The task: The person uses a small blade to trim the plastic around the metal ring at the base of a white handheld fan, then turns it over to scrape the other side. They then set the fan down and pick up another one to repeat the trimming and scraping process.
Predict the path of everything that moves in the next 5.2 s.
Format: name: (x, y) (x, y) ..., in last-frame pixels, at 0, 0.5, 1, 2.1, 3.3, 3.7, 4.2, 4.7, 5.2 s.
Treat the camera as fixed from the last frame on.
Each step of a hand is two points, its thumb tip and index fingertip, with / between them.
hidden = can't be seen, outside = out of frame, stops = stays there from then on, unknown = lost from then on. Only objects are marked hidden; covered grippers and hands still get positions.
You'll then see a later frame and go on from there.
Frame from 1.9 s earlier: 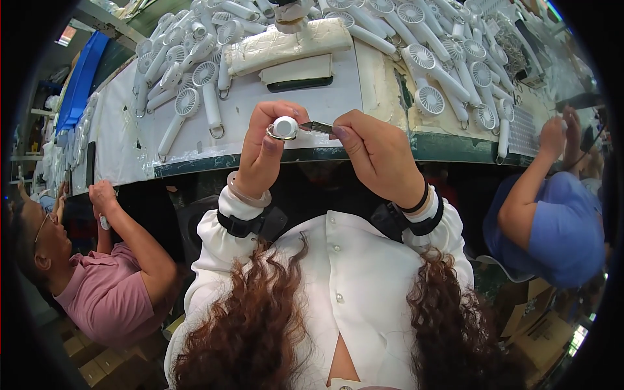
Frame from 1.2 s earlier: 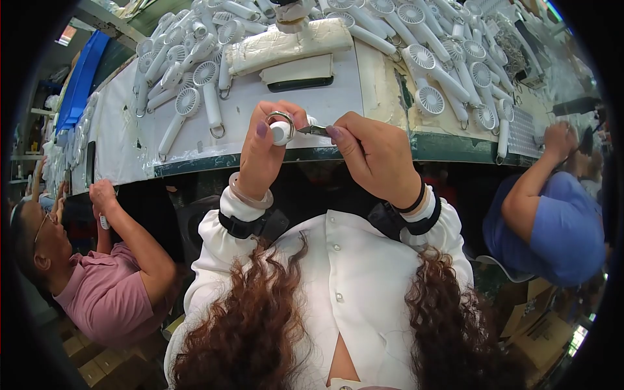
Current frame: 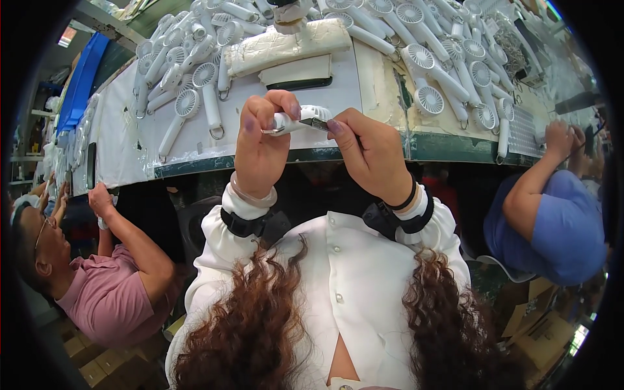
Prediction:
small metal blade: (318, 124) (322, 119) (331, 111) (325, 116) stops
left hand: (243, 123)/(266, 122) (278, 130)/(289, 96) (271, 118)/(295, 95) (287, 119)/(296, 97) (291, 122)/(299, 104) stops
right hand: (333, 123)/(334, 132) (335, 120)/(330, 127) (345, 115)/(332, 122) (345, 122)/(348, 121) (347, 126)/(353, 126) stops

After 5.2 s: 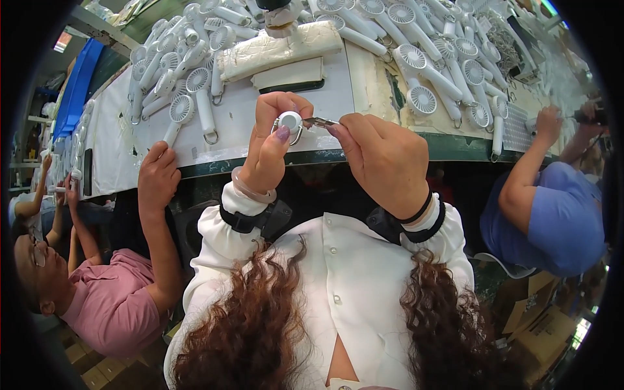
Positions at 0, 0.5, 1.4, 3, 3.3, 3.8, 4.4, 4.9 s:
right hand: (338, 131)/(348, 130) (338, 135)/(349, 133) (337, 133)/(348, 131) (336, 137)/(349, 134) (336, 137)/(351, 136) (337, 142)/(350, 143) (335, 137)/(348, 136) (336, 141)/(350, 141)

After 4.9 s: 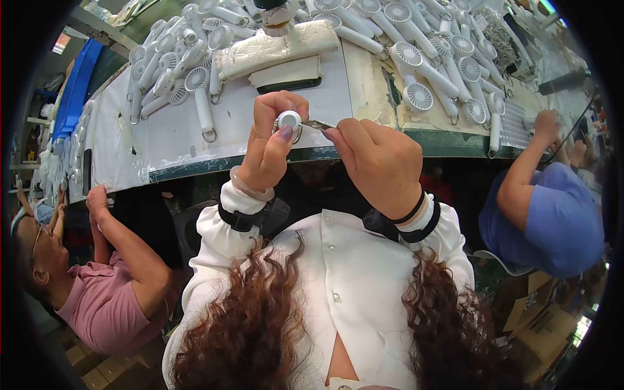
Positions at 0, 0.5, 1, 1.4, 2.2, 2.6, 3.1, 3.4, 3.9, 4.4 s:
white handheld fan with metal ring: (290, 122) (292, 123) (298, 136) (300, 121) (309, 101) (251, 96) (273, 101) (286, 100) (276, 113) (289, 83)
small metal blade: (320, 126) (346, 122) (342, 124) (348, 123) (355, 93) (357, 79) (338, 83) (343, 83) (346, 80) (347, 79)
left hand: (286, 128)/(290, 109) (237, 113)/(279, 95) (216, 102)/(270, 101) (229, 90)/(259, 97) (309, 129)/(310, 109) (282, 100)/(277, 83) (291, 113)/(287, 99) (298, 120)/(295, 101) (300, 118)/(299, 105) (303, 89)/(295, 87)
right hand: (332, 137)/(346, 137) (338, 130)/(346, 126) (328, 130)/(328, 117) (320, 152)/(315, 116) (309, 99)/(309, 72) (350, 81)/(333, 86) (330, 89)/(319, 97) (337, 91)/(324, 98) stops

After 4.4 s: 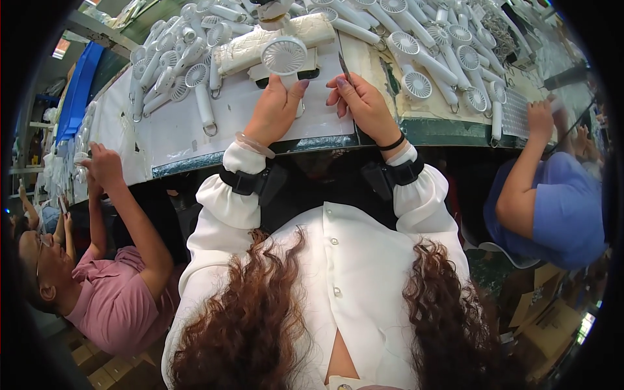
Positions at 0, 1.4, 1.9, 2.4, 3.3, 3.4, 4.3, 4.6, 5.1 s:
white handheld fan with metal ring: (289, 76) (282, 96) (266, 113) (263, 81) (283, 73) (286, 79) (274, 73) (285, 66) (283, 77)
small metal blade: (345, 70) hidden (348, 78) (346, 78) (344, 81) (345, 80) (343, 83) (347, 81) (347, 78)
left hand: (302, 82)/(294, 81) (303, 106)/(302, 95) (292, 105)/(287, 104) (287, 77)/(285, 83) (304, 74)/(296, 89) (305, 81)/(298, 94) (298, 67)/(290, 70) (306, 63)/(289, 55) (298, 77)/(301, 77)

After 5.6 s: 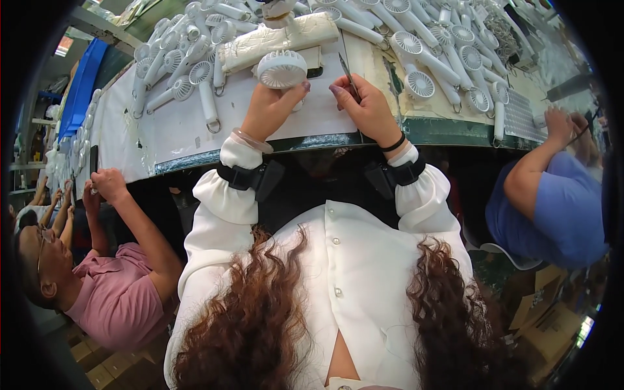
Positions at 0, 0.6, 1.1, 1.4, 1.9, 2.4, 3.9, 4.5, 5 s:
white handheld fan with metal ring: (287, 81) (268, 94) (275, 79) (275, 79) (254, 102) (277, 127) (281, 127) (277, 134) (278, 134)
small metal blade: (349, 77) (348, 77) (347, 78) (347, 79) (346, 78) (325, 82) (319, 97) (301, 104) (298, 106)
left hand: (302, 86)/(305, 81) (304, 94)/(297, 76) (297, 76)/(294, 77) (298, 80)/(295, 79) (285, 99)/(277, 87) (306, 113)/(289, 95) (287, 121)/(279, 98) (281, 123)/(272, 107) unknown
right hand: (333, 90)/(334, 90) (332, 90)/(332, 90) (331, 92)/(332, 91) (331, 92)/(333, 91) (331, 92)/(331, 90) (317, 90)/(305, 96) (330, 108)/(328, 96) (326, 125)/(304, 101) (323, 127)/(300, 105)

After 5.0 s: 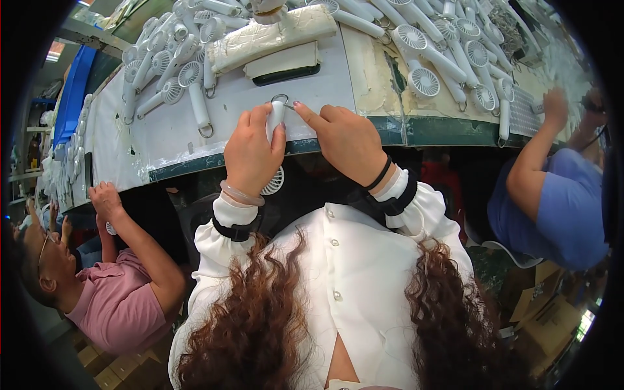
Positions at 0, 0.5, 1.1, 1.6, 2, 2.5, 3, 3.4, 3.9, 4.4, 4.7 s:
small metal blade: (294, 107) (294, 107) (294, 109) (297, 110) (306, 102) (298, 105) (306, 106) (296, 105) stops
right hand: (321, 128)/(296, 106) (323, 129)/(298, 106) (325, 129)/(297, 110) (321, 130)/(296, 110) (335, 124)/(310, 99) (325, 124)/(301, 102) (327, 122)/(309, 104) (324, 123)/(300, 104) (323, 123)/(299, 103) (325, 124)/(300, 103) (328, 126)/(302, 105)

